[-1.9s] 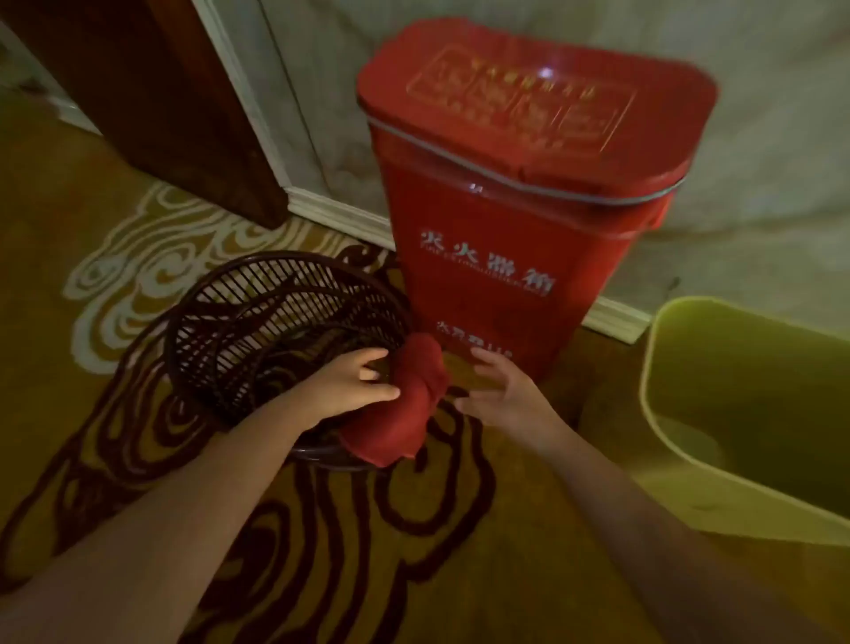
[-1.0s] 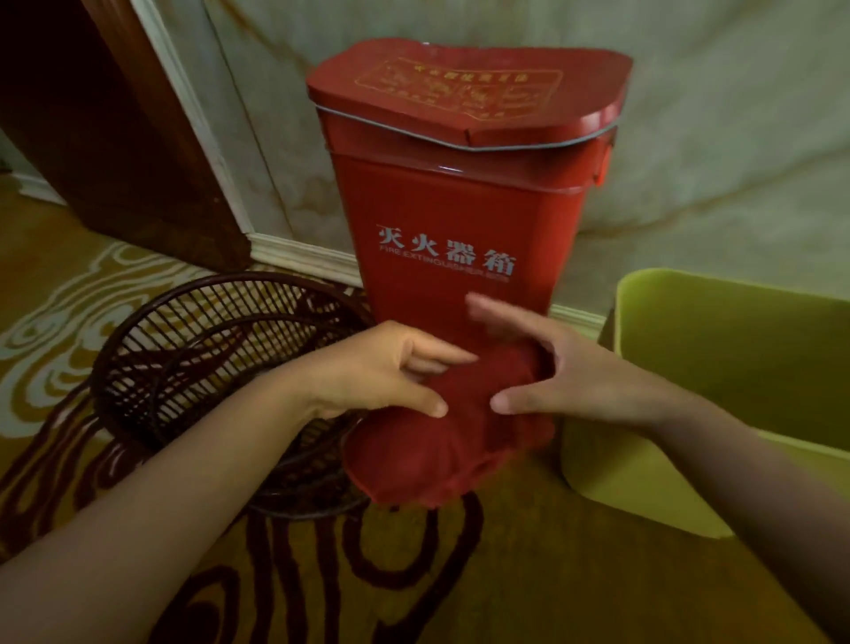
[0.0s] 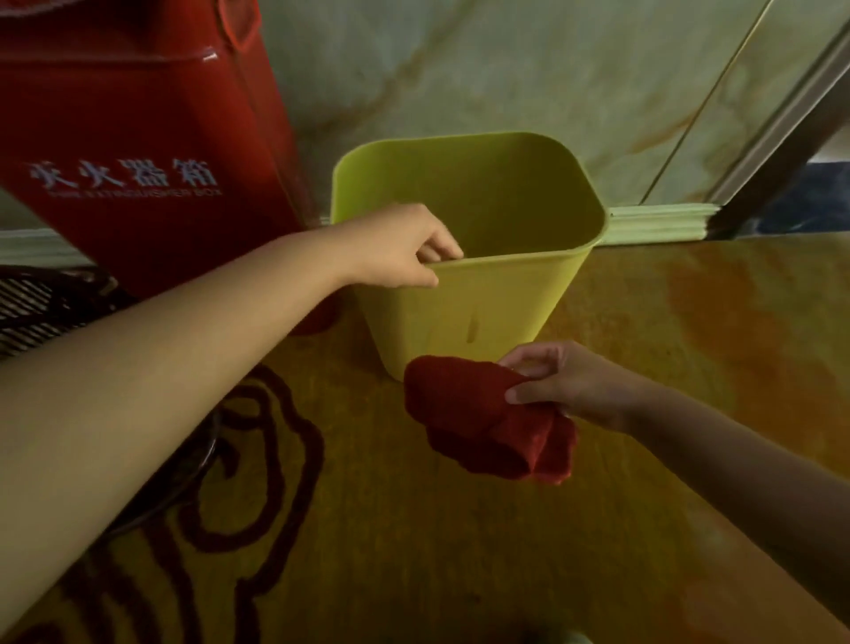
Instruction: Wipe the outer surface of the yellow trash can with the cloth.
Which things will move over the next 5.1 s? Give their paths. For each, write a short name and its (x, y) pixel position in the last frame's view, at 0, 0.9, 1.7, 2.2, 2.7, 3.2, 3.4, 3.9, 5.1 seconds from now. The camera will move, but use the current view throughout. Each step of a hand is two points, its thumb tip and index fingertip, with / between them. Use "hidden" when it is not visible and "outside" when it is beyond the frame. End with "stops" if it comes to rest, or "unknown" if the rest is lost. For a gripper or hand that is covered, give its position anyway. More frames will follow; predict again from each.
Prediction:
red cloth: (489, 418) (511, 214) (512, 308) (541, 310) (545, 305) (581, 246) (577, 172) (572, 245) (526, 262)
yellow trash can: (467, 252) (426, 284) (425, 279) (433, 274) (443, 263) (495, 254) (480, 258) (467, 248) (488, 313)
left hand: (439, 283)/(467, 252) (391, 204)/(405, 188) (367, 232)/(386, 185) (401, 207)/(416, 171) (455, 180)/(456, 166) (501, 227)/(480, 212) (531, 177)/(537, 177) (434, 199)/(456, 139) (440, 261)/(443, 252)
right hand: (502, 400)/(492, 382) (533, 184)/(529, 174) (512, 272)/(542, 241) (542, 278)/(565, 264) (546, 273)/(552, 239) (607, 198)/(612, 172) (560, 143)/(590, 83) (586, 211)/(597, 190) (489, 224)/(483, 207)

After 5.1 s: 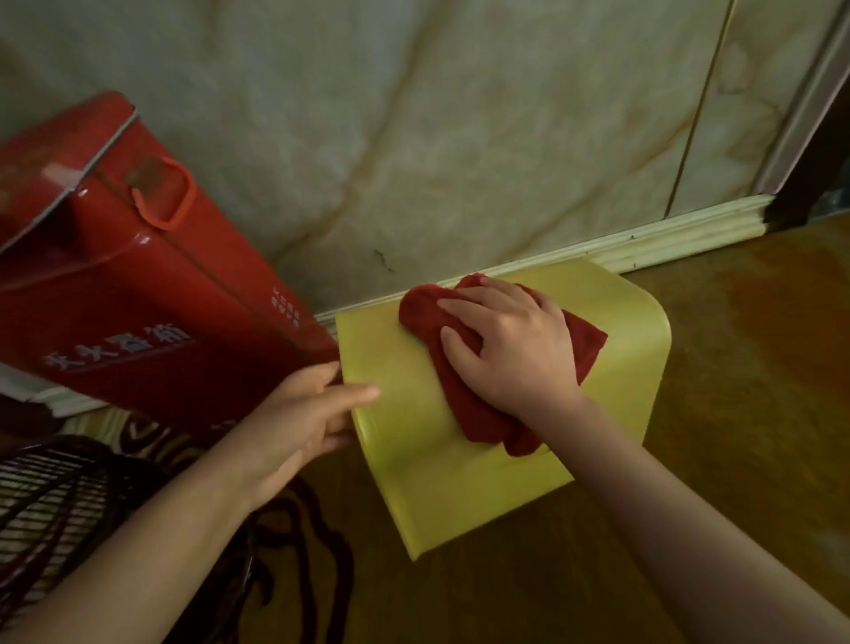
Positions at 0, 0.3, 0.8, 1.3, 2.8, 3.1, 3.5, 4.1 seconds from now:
red cloth: (494, 361) (536, 303) (447, 329) (482, 351) (594, 342) (480, 323) (580, 296) (581, 295)
yellow trash can: (491, 398) (484, 396) (498, 357) (484, 346) (497, 356) (519, 366) (480, 362) (479, 349)
left hand: (385, 390)/(398, 368) (369, 406)/(358, 357) (377, 301)/(387, 271) (375, 275)/(384, 269) (446, 419)/(451, 375) (393, 293)/(408, 285) (379, 384)/(388, 349) (379, 330)/(398, 301)
right hand: (445, 325)/(443, 301) (516, 251)/(515, 236) (414, 322)/(408, 266) (449, 338)/(448, 283) (586, 303)/(584, 273) (450, 298)/(443, 237) (562, 258)/(569, 228) (565, 250)/(568, 224)

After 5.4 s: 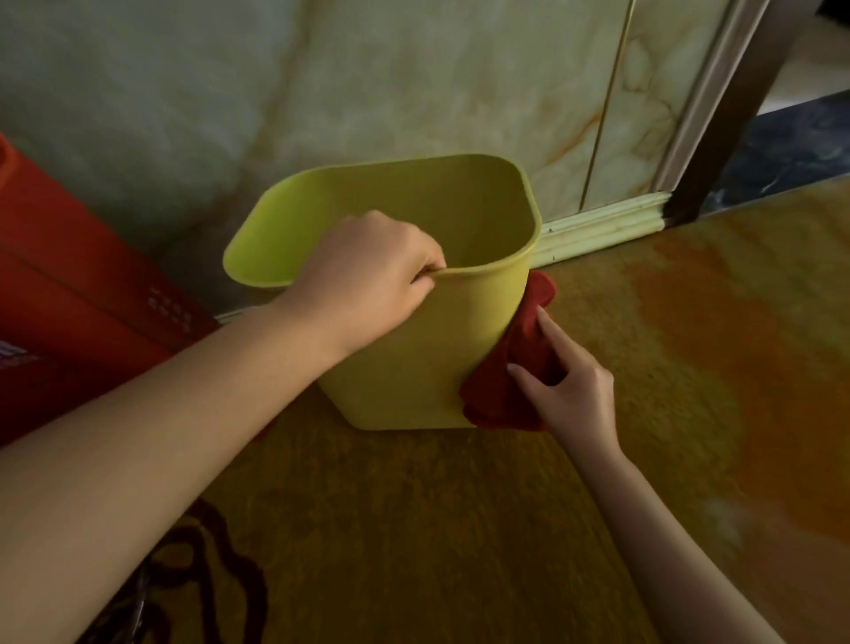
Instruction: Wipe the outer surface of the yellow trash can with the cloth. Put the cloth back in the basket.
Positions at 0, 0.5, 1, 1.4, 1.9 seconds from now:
red cloth: (515, 365) (482, 488) (422, 534) (266, 593) outside
yellow trash can: (398, 292) (402, 303) (415, 299) stops
left hand: (433, 268)/(450, 268) (455, 311)/(471, 304) (308, 516)/(315, 451) (247, 572)/(236, 497) outside
right hand: (509, 369)/(543, 303) (478, 466)/(507, 397) (407, 517)/(434, 435) (251, 569)/(250, 485) outside/(33, 492)

